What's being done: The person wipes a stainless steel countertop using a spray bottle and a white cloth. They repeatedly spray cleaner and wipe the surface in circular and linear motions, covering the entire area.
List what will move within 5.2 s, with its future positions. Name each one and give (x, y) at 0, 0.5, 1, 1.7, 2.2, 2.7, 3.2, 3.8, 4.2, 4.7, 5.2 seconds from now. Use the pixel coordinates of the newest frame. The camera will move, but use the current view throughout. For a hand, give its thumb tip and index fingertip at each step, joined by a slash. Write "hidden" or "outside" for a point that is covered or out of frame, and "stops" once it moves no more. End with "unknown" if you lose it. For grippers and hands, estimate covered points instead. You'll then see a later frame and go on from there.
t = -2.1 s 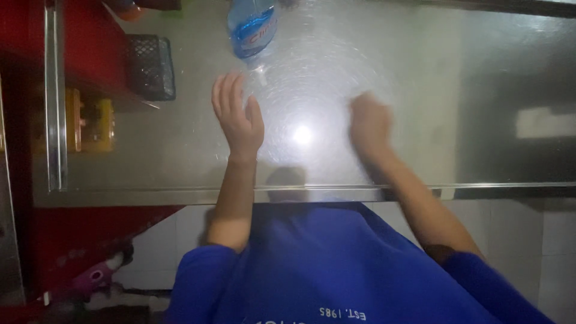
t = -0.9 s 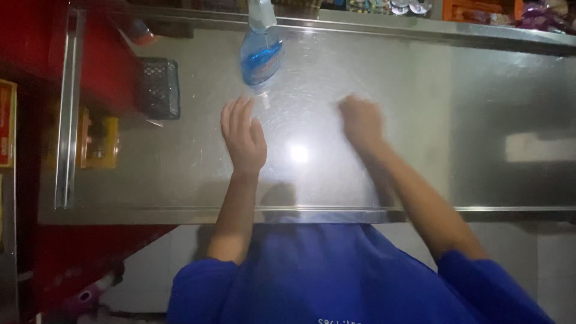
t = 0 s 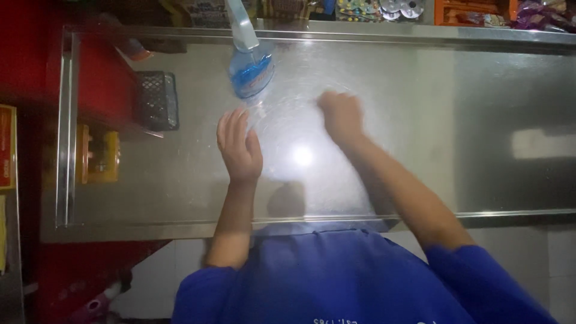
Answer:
white cloth: hidden (383, 66) (434, 52) (307, 58) (532, 101) (344, 108) (520, 145) (385, 166) (514, 180) (437, 195) (348, 212)
left hand: (254, 131)/(250, 114) (293, 123)/(290, 102) (315, 108)/(315, 85) (311, 104)/(311, 81) (317, 109)/(313, 87) (317, 107)/(316, 86) (313, 114)/(313, 91) (326, 120)/(322, 101) (332, 121)/(328, 100) (296, 136)/(289, 110) (187, 199)/(169, 178)
right hand: (322, 102)/(324, 108) (381, 75)/(379, 84) (432, 59)/(432, 65) (295, 67)/(301, 69) (527, 104)/(534, 105) (339, 116)/(340, 121) (518, 150)/(520, 150) (388, 176)/(388, 180) (512, 186)/(519, 188) (308, 214)/(312, 207) (350, 227)/(354, 222)

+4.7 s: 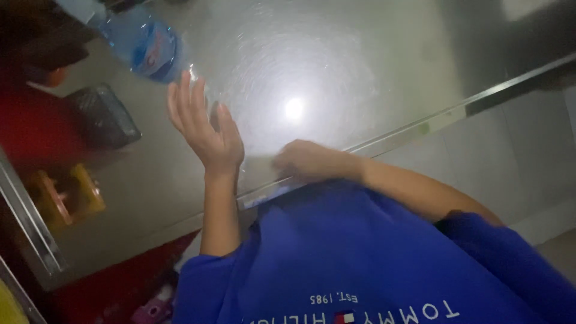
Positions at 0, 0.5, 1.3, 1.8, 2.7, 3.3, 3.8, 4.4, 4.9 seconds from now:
white cloth: (415, 116) (323, 165) (200, 208) (145, 247) (124, 244) (69, 254) (333, 52) (349, 4) outside
left hand: (221, 104)/(204, 78) (147, 204)/(126, 189) (110, 240)/(91, 223) (128, 253)/(92, 254) (87, 283)/(55, 277) (94, 276)/(56, 274) (162, 136)/(120, 125) (204, 59)/(180, 36) (245, 73)/(217, 48)
right hand: (280, 179)/(283, 172) (329, 178)/(332, 172) (214, 215)/(200, 215) (143, 250)/(144, 245) (56, 280)/(53, 283) (92, 251)/(85, 258) (338, 59)/(334, 57) (236, 137)/(237, 140) outside

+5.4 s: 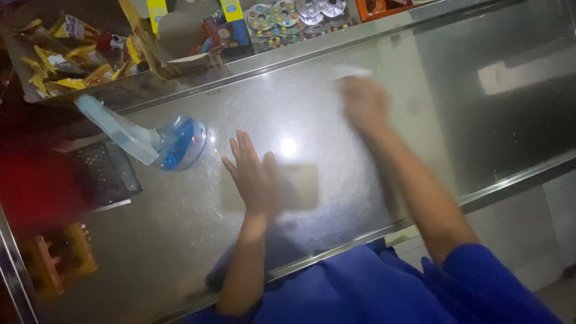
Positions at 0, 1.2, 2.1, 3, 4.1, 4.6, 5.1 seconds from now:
white cloth: (353, 75) (495, 140) (485, 199) (562, 166) outside outside (547, 193)
left hand: (268, 152)/(246, 132) (369, 164)/(353, 137) (442, 154)/(420, 129) (470, 156)/(460, 131) (505, 141)/(493, 122) (512, 140)/(500, 120) (514, 140)/(502, 122)
right hand: (348, 83)/(343, 84) (488, 147)/(486, 142) (499, 201)/(474, 202) (575, 164)/outside outside outside (559, 200)/(552, 196)

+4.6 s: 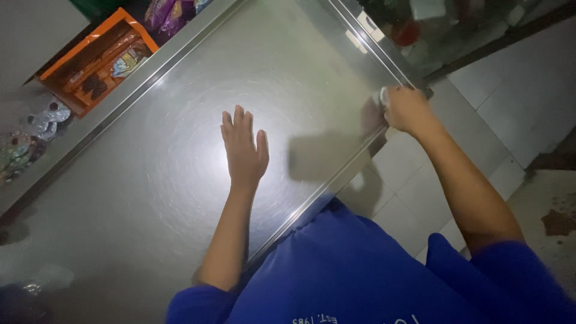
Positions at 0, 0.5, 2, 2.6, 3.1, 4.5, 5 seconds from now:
white cloth: (384, 97) (345, 154) (439, 80) (437, 83) (385, 16) outside (161, 54)
left hand: (262, 131)/(248, 113) (264, 130)/(251, 114) (261, 131)/(250, 112) (264, 123)/(252, 108) (272, 122)/(258, 105) (277, 131)/(264, 113) (183, 160)/(178, 152)
right hand: (388, 109)/(393, 97) (354, 156)/(353, 153) (445, 85)/(450, 83) (431, 90)/(434, 81) (372, 30)/(372, 21) outside (162, 71)/(164, 69)

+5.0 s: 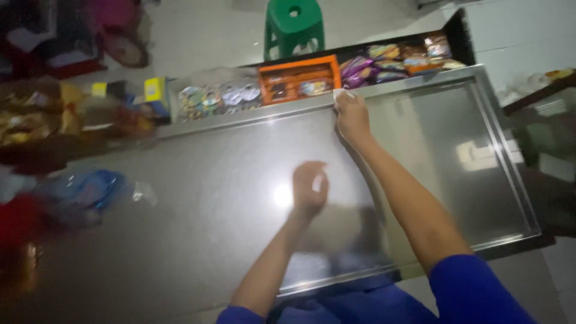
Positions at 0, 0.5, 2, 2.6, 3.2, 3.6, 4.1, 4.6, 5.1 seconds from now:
blue spray bottle: (76, 193) (76, 193) (351, 206) (389, 207) (377, 206) (372, 205) (364, 167) (327, 137) (317, 127)
white cloth: (341, 95) (248, 102) (481, 207) (463, 208) (475, 216) (475, 216) (445, 199) (421, 198) (488, 170)
left hand: (324, 175)/(326, 166) (84, 185)/(34, 215) (377, 192)/(358, 194) (426, 202)/(402, 191) (415, 200)/(404, 184) (410, 198)/(399, 182) (387, 157)/(375, 151) (341, 116)/(323, 110) (331, 107)/(313, 98)
right hand: (334, 106)/(336, 106) (245, 114)/(246, 120) (470, 209)/(477, 206) (469, 205)/(475, 206) (466, 216)/(477, 214) (466, 221)/(478, 218) (445, 207)/(449, 205) (418, 213)/(421, 198) (481, 180)/(472, 175)

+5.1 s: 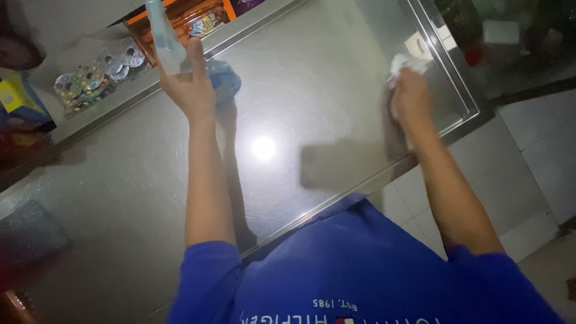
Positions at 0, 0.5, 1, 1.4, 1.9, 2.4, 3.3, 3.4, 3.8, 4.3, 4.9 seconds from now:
blue spray bottle: (200, 74) (186, 74) stops
white cloth: (407, 67) (404, 95) (323, 138) (413, 41) (347, 71) (312, 89) (318, 35) outside (304, 9) outside (446, 87)
left hand: (198, 43)/(181, 38) (206, 68)/(132, 73) (272, 105)/(269, 93) (254, 115)/(252, 93) (256, 115)/(253, 90) (256, 111)/(251, 88) (259, 106)/(251, 84) (259, 102)/(249, 80) (259, 102)/(250, 80) (259, 101)/(251, 80) (255, 108)/(248, 86)
right hand: (402, 80)/(394, 78) (405, 109)/(408, 108) (323, 146)/(327, 146) (413, 49)/(417, 48) (347, 74)/(349, 83) (313, 87)/(315, 95) (316, 46)/(317, 56) outside (299, 27)/(297, 26) outside (441, 91)/(447, 87)

